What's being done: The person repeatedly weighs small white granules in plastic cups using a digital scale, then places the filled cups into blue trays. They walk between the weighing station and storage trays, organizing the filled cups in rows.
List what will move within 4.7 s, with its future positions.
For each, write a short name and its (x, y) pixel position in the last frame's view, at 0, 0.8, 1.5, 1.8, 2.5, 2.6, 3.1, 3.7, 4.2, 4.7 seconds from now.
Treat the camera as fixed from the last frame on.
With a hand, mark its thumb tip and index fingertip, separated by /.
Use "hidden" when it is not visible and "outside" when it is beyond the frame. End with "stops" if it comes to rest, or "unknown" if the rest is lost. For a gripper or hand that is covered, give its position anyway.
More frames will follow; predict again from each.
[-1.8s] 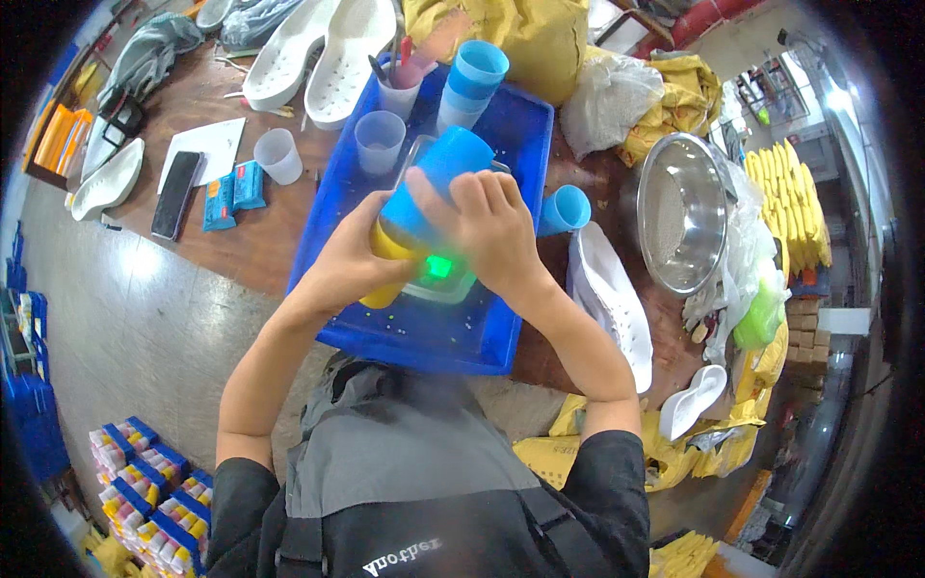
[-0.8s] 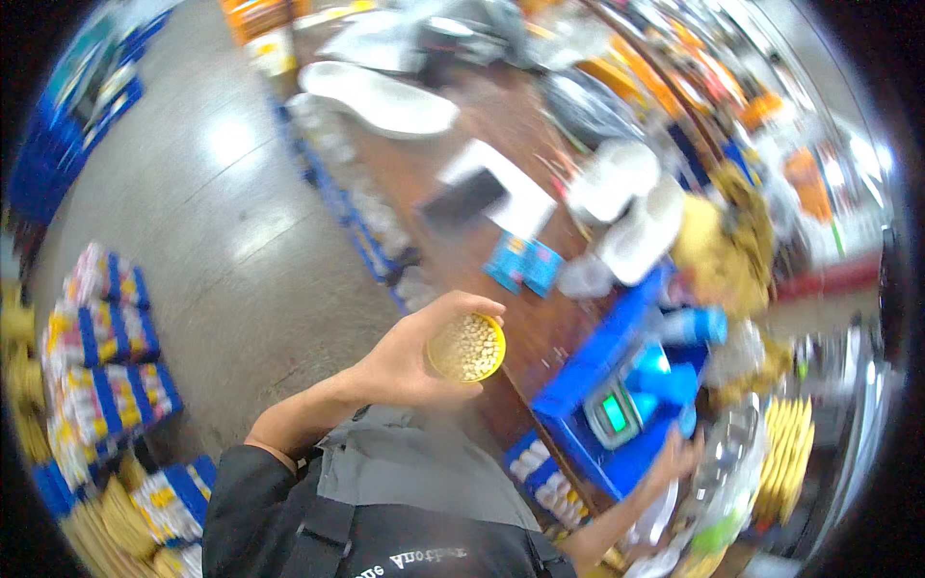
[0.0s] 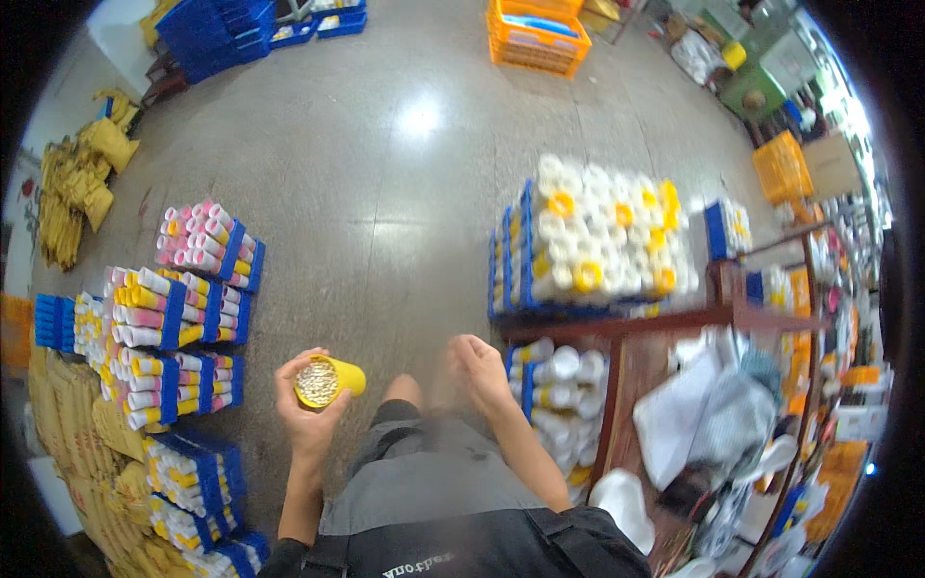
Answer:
yellow plastic cup: (327, 381) outside outside outside outside outside outside outside outside outside
left hand: (348, 391)/(313, 357) (412, 6)/outside outside outside outside outside outside outside outside outside
right hand: (460, 338)/(449, 345) (514, 60)/(515, 68) outside outside outside outside outside outside outside outside

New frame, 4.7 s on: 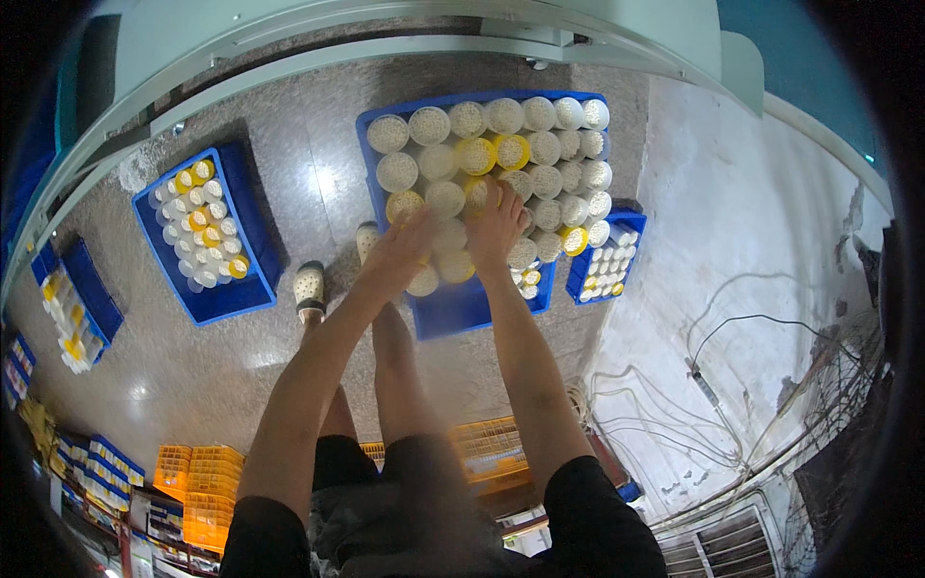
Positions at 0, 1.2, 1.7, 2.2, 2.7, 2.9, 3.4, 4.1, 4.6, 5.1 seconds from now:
blue tray with two rows of cups: (474, 299) (474, 299) (471, 283) (500, 419) (535, 340) (534, 248) (528, 207) stops
left hand: (422, 269)/(436, 224) (388, 326)/(374, 311) (397, 311)/(386, 302) (416, 468)/(398, 459) (379, 385)/(345, 367) (365, 282)/(334, 263) (355, 242)/(331, 226) (334, 314)/(308, 307) (337, 349)/(318, 343) (336, 370)/(321, 363)
right hand: (469, 212)/(491, 179) (524, 328)/(535, 321) (543, 278)/(553, 271) (575, 380)/(583, 371) (631, 318)/(644, 310) (641, 249)/(653, 244) (645, 207)/(659, 200) (620, 144)/(622, 137) (625, 141)/(625, 136) (621, 135)/(624, 131)

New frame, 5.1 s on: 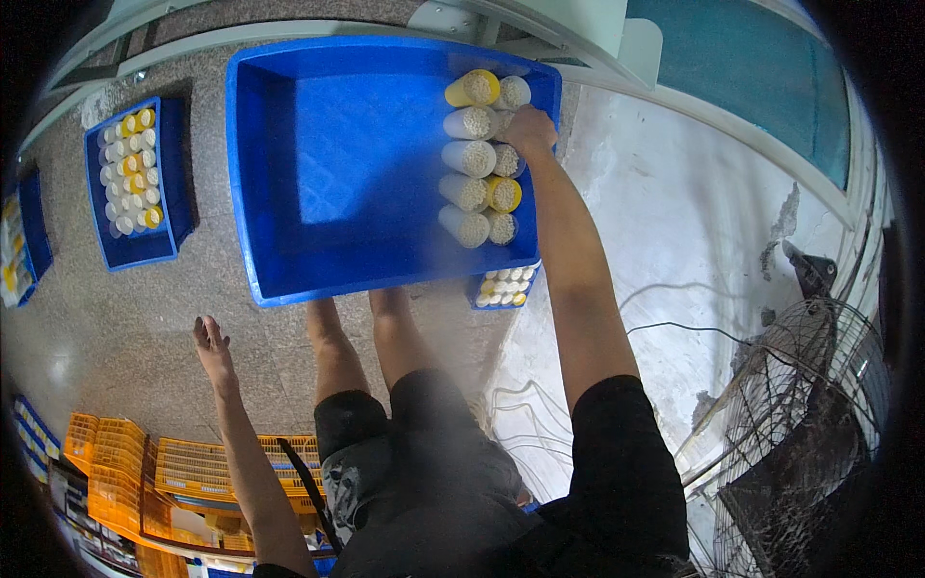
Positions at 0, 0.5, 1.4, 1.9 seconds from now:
translucent cup of white granules: (502, 124) (501, 124) (492, 131) (513, 144)
left hand: (206, 317)/(200, 315) (212, 317)/(207, 313) (220, 307)/(205, 299) (477, 209)/(469, 151)
right hand: (511, 121)/(518, 120) (508, 123)/(519, 118) (502, 142)/(509, 144) (530, 183)/(530, 172)

